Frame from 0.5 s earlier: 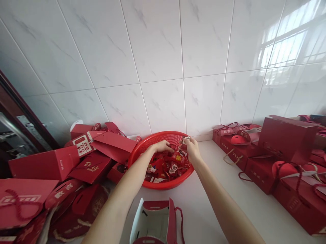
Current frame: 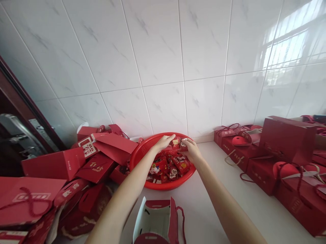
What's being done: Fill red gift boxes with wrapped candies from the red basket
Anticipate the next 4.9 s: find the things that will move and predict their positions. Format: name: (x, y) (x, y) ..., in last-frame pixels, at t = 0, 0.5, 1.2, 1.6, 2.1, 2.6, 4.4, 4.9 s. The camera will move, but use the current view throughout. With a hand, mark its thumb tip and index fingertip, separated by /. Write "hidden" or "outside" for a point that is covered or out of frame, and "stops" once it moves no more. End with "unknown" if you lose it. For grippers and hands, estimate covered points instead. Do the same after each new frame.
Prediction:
red gift box with round gold emblem: (156, 224) (156, 224) (156, 224) (156, 224) (156, 224) (156, 224) (160, 235) (159, 221)
handful of red wrapped candies and snack packet: (183, 144) (182, 143) (177, 139) (173, 141) (155, 165) (134, 183) (150, 210) (154, 220)
left hand: (178, 134)/(175, 144) (174, 155)/(170, 153) (172, 136)/(172, 132) (167, 139)/(167, 133) (140, 174)/(144, 177) (105, 189)/(109, 200) outside/(155, 208) (145, 238)/(159, 198)
right hand: (181, 140)/(182, 141) (182, 141)/(182, 139) (181, 140)/(183, 140) (179, 139)/(181, 140) (165, 149)/(172, 150) (145, 180)/(159, 175) (154, 204)/(142, 203) (158, 212)/(148, 206)

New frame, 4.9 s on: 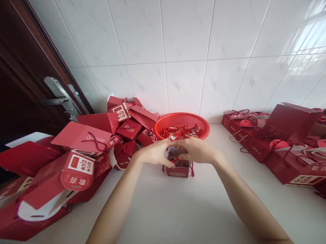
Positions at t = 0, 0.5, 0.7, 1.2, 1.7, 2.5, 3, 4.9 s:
red gift box with round gold emblem: (178, 165) (180, 165) (181, 165) (180, 165) (180, 164) (180, 163) (188, 167) hidden
left hand: (174, 166)/(181, 149) (176, 165)/(182, 148) (180, 159)/(182, 146) (182, 154)/(184, 148) (174, 158)/(176, 149) (177, 158)/(177, 155) (170, 137)/(176, 134) (180, 174)/(179, 173)
right hand: (182, 156)/(174, 152) (186, 160)/(179, 165) (187, 155)/(180, 150) (184, 162)/(182, 161) (186, 155)/(189, 155) (194, 156)/(196, 156) (197, 143)/(198, 145) unknown

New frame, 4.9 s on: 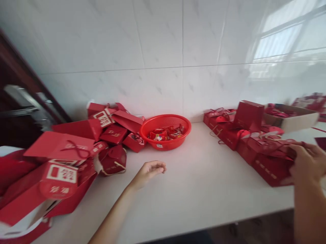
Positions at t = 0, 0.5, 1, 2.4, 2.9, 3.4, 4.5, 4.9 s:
red gift box with double-happiness label: (60, 179) (60, 179) (45, 191) (165, 176) (163, 177) (165, 174) (169, 168) (169, 168)
left hand: (165, 169)/(165, 169) (131, 171)/(135, 168) (38, 211)/(54, 185) (158, 154)/(162, 158) (149, 169)/(159, 156) (150, 172)/(160, 147) unknown

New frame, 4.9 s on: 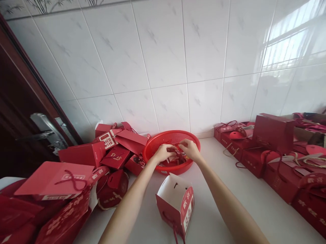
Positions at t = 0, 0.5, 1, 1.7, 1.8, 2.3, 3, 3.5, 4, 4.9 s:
handful of red wrapped candies with yellow-label packet: (178, 148) (176, 145) (179, 147) (179, 149) (178, 152) (175, 147) (183, 146) (179, 143) (181, 145) (185, 144)
left hand: (175, 154)/(178, 151) (175, 150)/(177, 140) (171, 143)/(170, 138) (164, 139)/(166, 141) (164, 139)/(164, 142) (175, 148)/(174, 141) (178, 162)/(180, 163) (175, 142)/(174, 143) (163, 146)/(164, 147) (179, 164)/(185, 159)
right hand: (181, 145)/(179, 146) (175, 147)/(178, 144) (177, 148)/(178, 146) (176, 151)/(179, 154) (175, 153)/(177, 156) (174, 151)/(177, 152) (183, 145)/(186, 144) (181, 143)/(183, 140) (180, 145)/(185, 144) (184, 140)/(185, 140)

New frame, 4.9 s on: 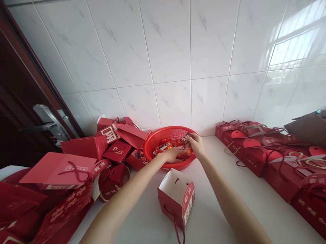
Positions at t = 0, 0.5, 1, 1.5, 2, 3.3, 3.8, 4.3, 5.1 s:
red gift box with double-happiness label: (176, 199) (176, 199) (176, 199) (176, 199) (176, 199) (176, 199) (176, 199) (178, 189) (178, 190)
handful of red wrapped candies with yellow-label packet: (186, 140) (186, 140) (192, 138) (170, 150) (166, 148) (173, 166) (175, 168) (174, 180) (176, 189)
left hand: (179, 160)/(186, 156) (178, 159)/(180, 154) (161, 137)/(167, 136) (159, 145)/(164, 144) (159, 144)/(164, 137) (171, 167)/(175, 149) (169, 188)/(163, 186) (166, 189)/(173, 168) (164, 192)/(174, 165)
right hand: (186, 137)/(187, 137) (186, 137)/(187, 137) (190, 131)/(191, 133) (175, 142)/(177, 143) (171, 143)/(174, 145) (171, 157)/(173, 151) (177, 158)/(178, 158) (180, 165)/(177, 169) (180, 171)/(177, 170)

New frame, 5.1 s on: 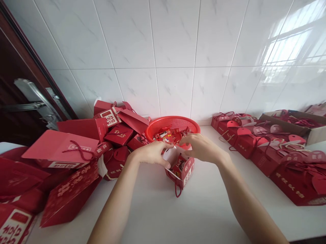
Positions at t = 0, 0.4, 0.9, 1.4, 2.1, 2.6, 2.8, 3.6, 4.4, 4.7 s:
red gift box with double-happiness label: (180, 168) (179, 171) (178, 176) (180, 176) (180, 176) (181, 176) (181, 176) (187, 172) (193, 168) (196, 167)
left hand: (170, 168)/(177, 147) (175, 161)/(176, 157) (174, 172)/(178, 158) (177, 169)/(184, 148) (180, 169)/(181, 169) (181, 170)/(182, 163) (181, 169)/(177, 163) (188, 163)/(187, 155) (179, 168)/(184, 156) (175, 154)/(180, 148)
right hand: (184, 150)/(181, 150) (186, 158)/(185, 161) (188, 178)/(185, 173) (189, 178)/(186, 170) (185, 172)/(183, 158) (194, 181)/(188, 157) (191, 173)/(190, 156) (204, 158)/(198, 146) (206, 149)/(207, 150) (216, 144)/(216, 144)

